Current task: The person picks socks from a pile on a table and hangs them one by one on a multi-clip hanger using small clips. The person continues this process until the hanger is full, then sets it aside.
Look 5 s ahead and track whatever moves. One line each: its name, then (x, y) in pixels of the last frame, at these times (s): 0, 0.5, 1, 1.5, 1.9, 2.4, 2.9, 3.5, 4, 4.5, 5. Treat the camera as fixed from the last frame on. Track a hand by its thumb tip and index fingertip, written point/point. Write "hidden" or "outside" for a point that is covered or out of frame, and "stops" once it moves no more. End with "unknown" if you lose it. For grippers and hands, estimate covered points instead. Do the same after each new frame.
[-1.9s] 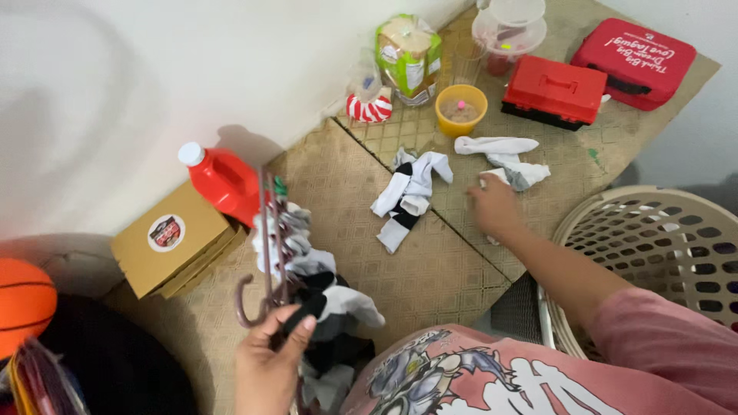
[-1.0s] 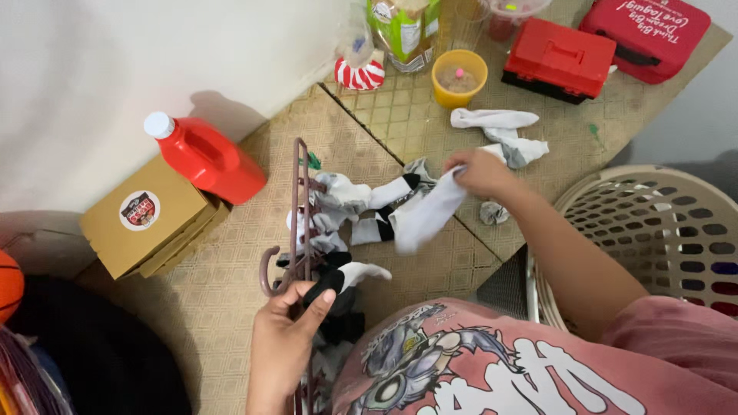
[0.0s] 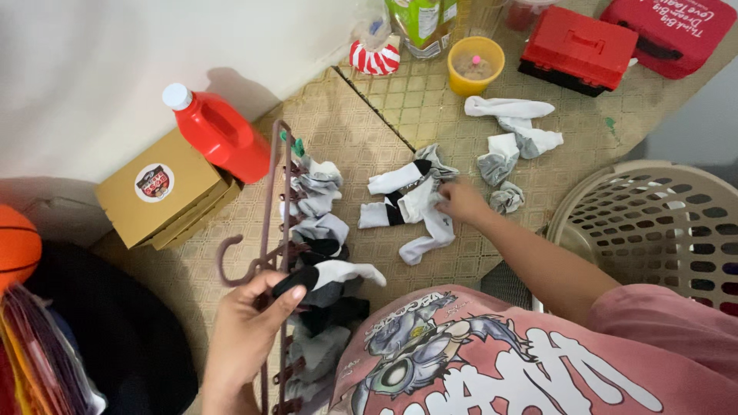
mauve clip hanger with socks: (288, 265) (316, 242) (338, 234) (334, 229) (335, 230) (333, 231) (332, 235) (335, 233) (337, 232) (338, 230) (335, 211)
white sock with black end: (331, 273) (352, 235) (361, 244) (355, 250) (364, 239) (359, 241) (358, 246) (360, 245) (363, 243) (360, 242) (366, 214)
pale white sock: (432, 231) (428, 235) (386, 265) (384, 268) (381, 265) (375, 262) (376, 265) (376, 266) (377, 263) (378, 263) (380, 232)
gray and white sock: (416, 201) (416, 201) (416, 201) (416, 201) (416, 201) (416, 201) (419, 228) (450, 203) (427, 249) (450, 235) (436, 297)
left hand: (300, 292)/(300, 292) (337, 246)/(340, 235) (365, 256)/(365, 237) (376, 263)/(366, 244) (362, 257)/(359, 249) (359, 259)/(355, 251) (358, 263)/(356, 254) (358, 263)/(358, 253) (360, 261)/(360, 252) (359, 257)/(359, 250) (371, 227)/(368, 219)
right hand: (437, 209)/(443, 195) (427, 235)/(422, 231) (376, 254)/(375, 245) (367, 251)/(367, 243) (412, 202)/(409, 196) (424, 239)/(415, 224) (425, 245)/(410, 228) (456, 197)/(442, 188) (433, 213)/(435, 199) (447, 224)/(438, 204) (414, 247)/(395, 211)

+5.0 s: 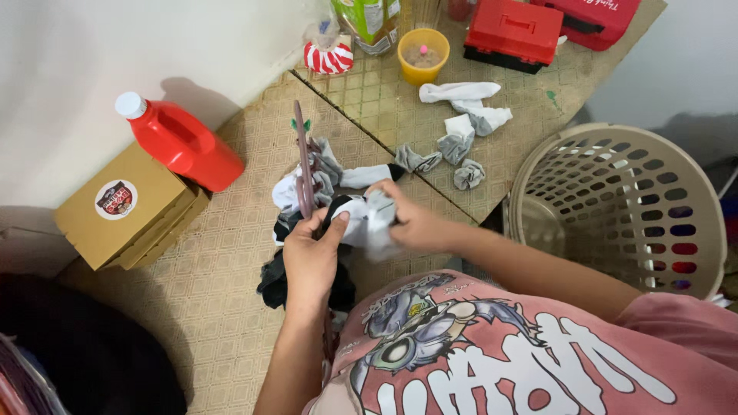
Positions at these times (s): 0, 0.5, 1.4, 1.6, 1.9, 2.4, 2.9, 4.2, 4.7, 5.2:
mauve clip hanger with socks: (309, 205) (313, 209) (326, 213) (319, 211) (318, 209) (324, 199) (335, 198) (320, 219) (328, 221) (347, 192)
white sock with black end: (340, 205) (337, 211) (350, 221) (343, 220) (342, 214) (354, 200) hidden hidden hidden hidden
pale white sock: (355, 221) (358, 247) (364, 217) (356, 219) (355, 216) (368, 223) hidden hidden hidden hidden
gray and white sock: (381, 225) (355, 214) hidden hidden hidden hidden hidden (432, 154) (499, 96) outside
left hand: (346, 216)/(343, 210) (348, 220)/(347, 217) (362, 228)/(356, 223) (356, 225)/(352, 222) (353, 220)/(354, 219) (355, 209)/(359, 209) (372, 230)/(366, 215) (234, 226)/(257, 225) (239, 204)/(263, 228) (275, 186)/(282, 211)
right hand: (391, 233)/(369, 199) (362, 232)/(354, 210) (378, 215)/(388, 212) (388, 209)/(400, 207) (391, 217)/(384, 215) (393, 242)/(386, 241) (375, 214)/(376, 203) (422, 187)/(406, 158) (417, 195)/(396, 177) (438, 152)/(418, 151)

